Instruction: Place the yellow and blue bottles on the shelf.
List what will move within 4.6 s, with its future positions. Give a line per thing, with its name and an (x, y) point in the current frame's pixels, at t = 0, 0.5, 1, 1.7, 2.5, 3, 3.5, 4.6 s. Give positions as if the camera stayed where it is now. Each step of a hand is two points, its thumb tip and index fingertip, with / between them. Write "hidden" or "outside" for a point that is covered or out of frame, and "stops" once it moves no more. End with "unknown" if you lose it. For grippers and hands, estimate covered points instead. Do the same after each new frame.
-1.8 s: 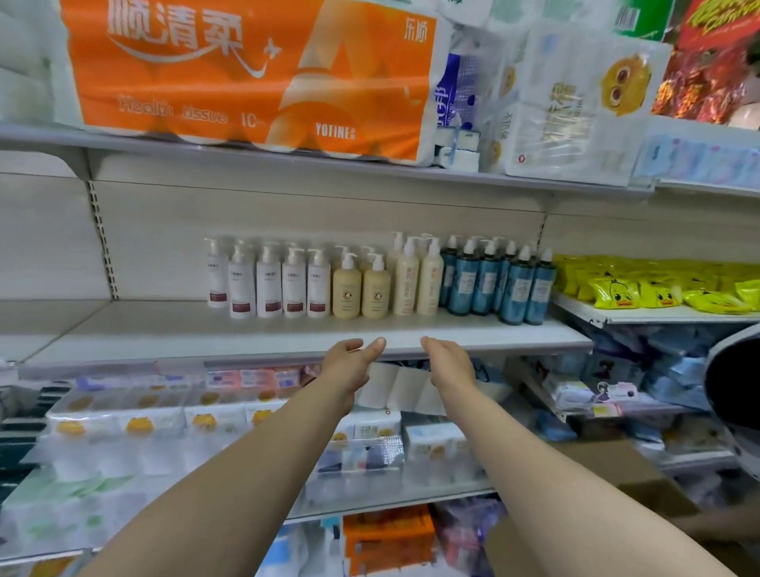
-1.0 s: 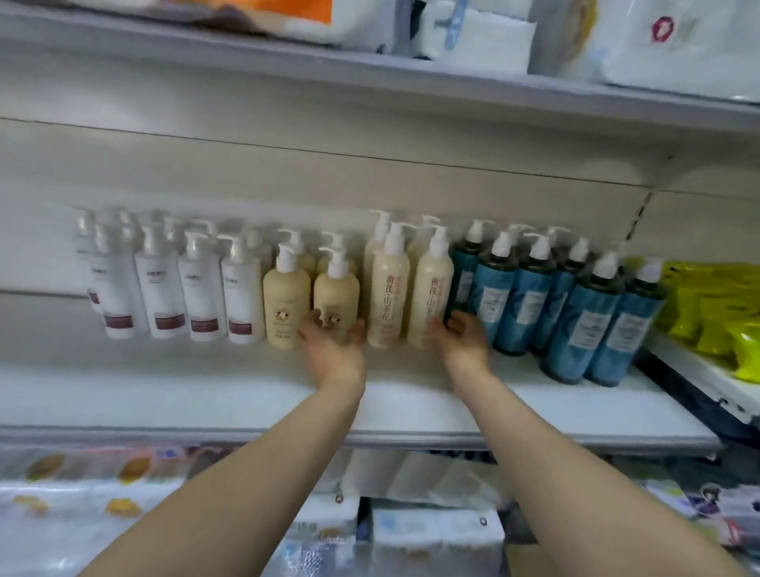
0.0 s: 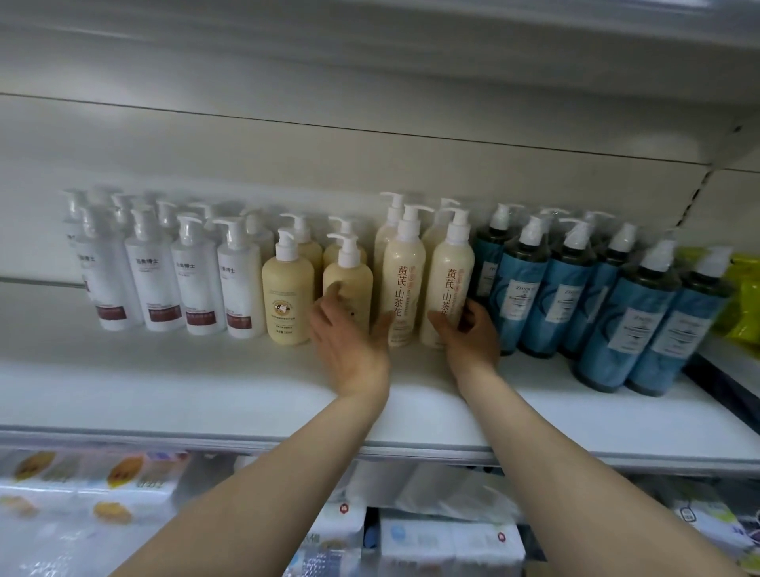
tall cream pump bottle: (449, 289) (447, 290) (440, 291) (441, 289) (438, 290) stops
left hand: (392, 312)/(337, 288) (421, 291)/(379, 275) (414, 282)/(385, 274) (347, 313)/(296, 312) (339, 322)/(263, 306) (340, 327)/(271, 310) (347, 316)/(247, 307) (496, 343)/(460, 312)
right hand: (433, 310)/(458, 297) (431, 315)/(453, 301) (423, 318)/(446, 303) (426, 317)/(452, 302) (422, 318)/(448, 302) (422, 319)/(449, 302) (421, 318)/(446, 307) (510, 325)/(523, 320)

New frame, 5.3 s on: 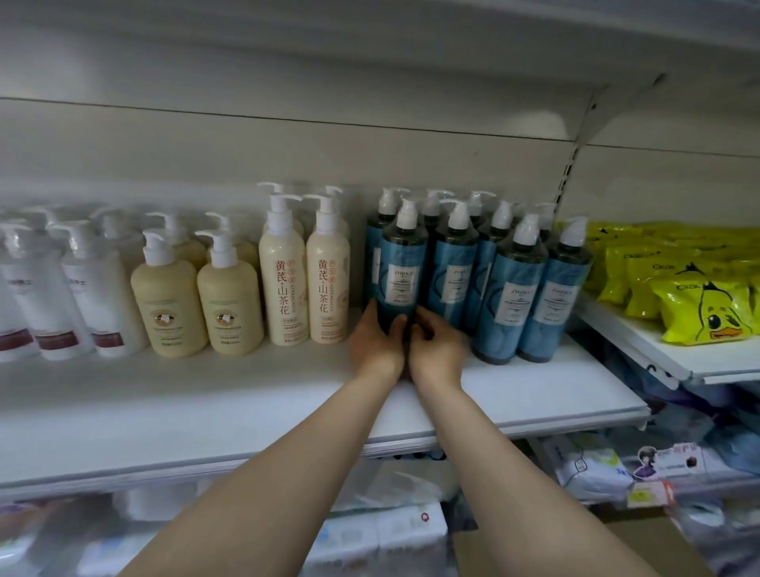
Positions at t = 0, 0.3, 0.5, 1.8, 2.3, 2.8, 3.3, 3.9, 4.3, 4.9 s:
left hand: (400, 316)/(382, 298) (397, 314)/(380, 300) (396, 313)/(381, 299) (490, 327)/(472, 307) (474, 311)/(462, 292) (465, 307)/(451, 286) (454, 296)/(452, 293) (455, 302)/(432, 302) (465, 319)/(460, 287) (468, 332)/(462, 295)
right hand: (415, 328)/(415, 307) (411, 329)/(412, 307) (413, 329)/(413, 306) (511, 329)/(524, 315) (501, 330)/(513, 318) (491, 330)/(508, 313) (480, 332)/(503, 316) (528, 312)/(576, 315) (531, 320)/(559, 305) (529, 318)/(558, 304)

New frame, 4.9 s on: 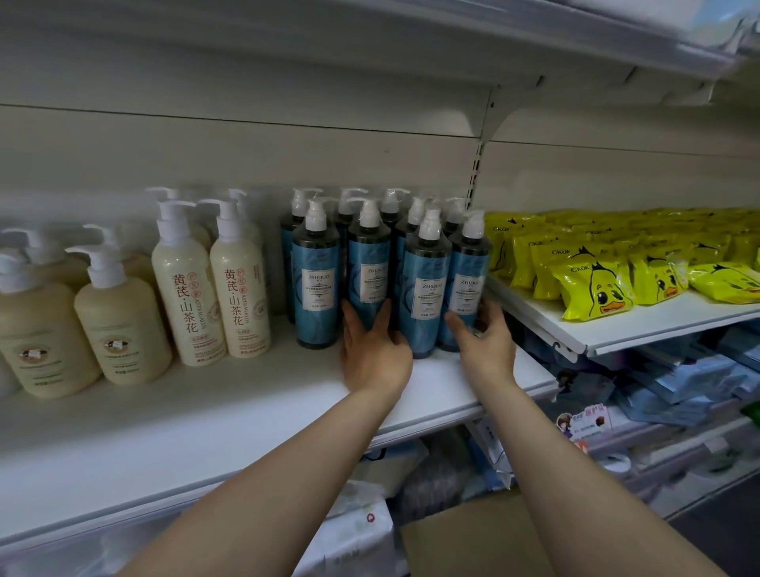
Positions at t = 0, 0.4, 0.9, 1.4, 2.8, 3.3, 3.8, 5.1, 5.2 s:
blue pump bottle: (424, 295) (424, 295) (423, 292) (426, 291) (377, 297) (341, 304) (334, 304) (417, 301) (425, 297)
blue pump bottle: (464, 290) (464, 291) (464, 291) (465, 289) (422, 297) (387, 300) (380, 301) (464, 300) (469, 298)
left hand: (393, 330)/(386, 294) (394, 321)/(379, 302) (435, 327)/(395, 302) (434, 329)/(389, 315) (396, 338)/(354, 315) (352, 347)/(320, 316) (343, 346)/(306, 318) (426, 345)/(392, 323) (433, 342)/(399, 319)
right hand: (449, 311)/(475, 294) (449, 312)/(477, 295) (451, 315)/(475, 294) (451, 315)/(473, 293) (401, 336)/(435, 311) (367, 339)/(403, 313) (358, 340)/(390, 312) (444, 338)/(472, 314) (449, 335)/(478, 313)

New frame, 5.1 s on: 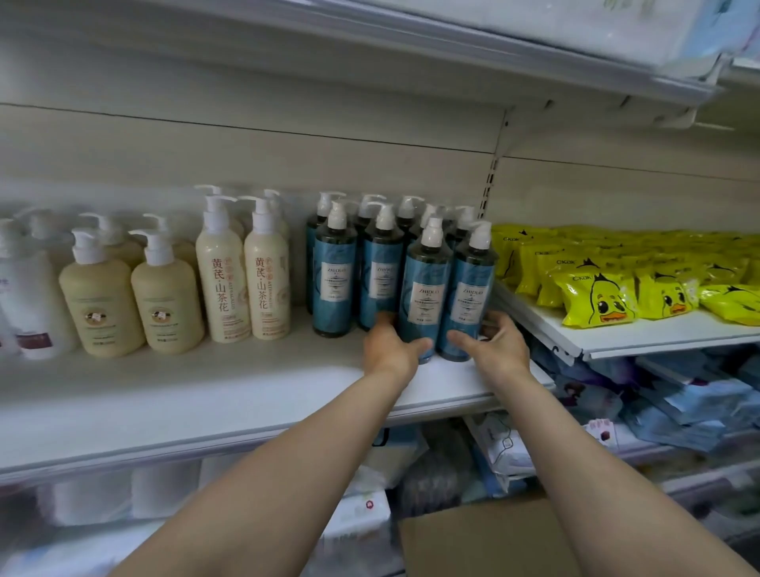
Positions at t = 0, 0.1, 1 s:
blue pump bottle: (424, 297) (432, 295) (440, 292)
left hand: (430, 339)/(400, 318) (437, 336)/(407, 314) (443, 330)/(415, 307)

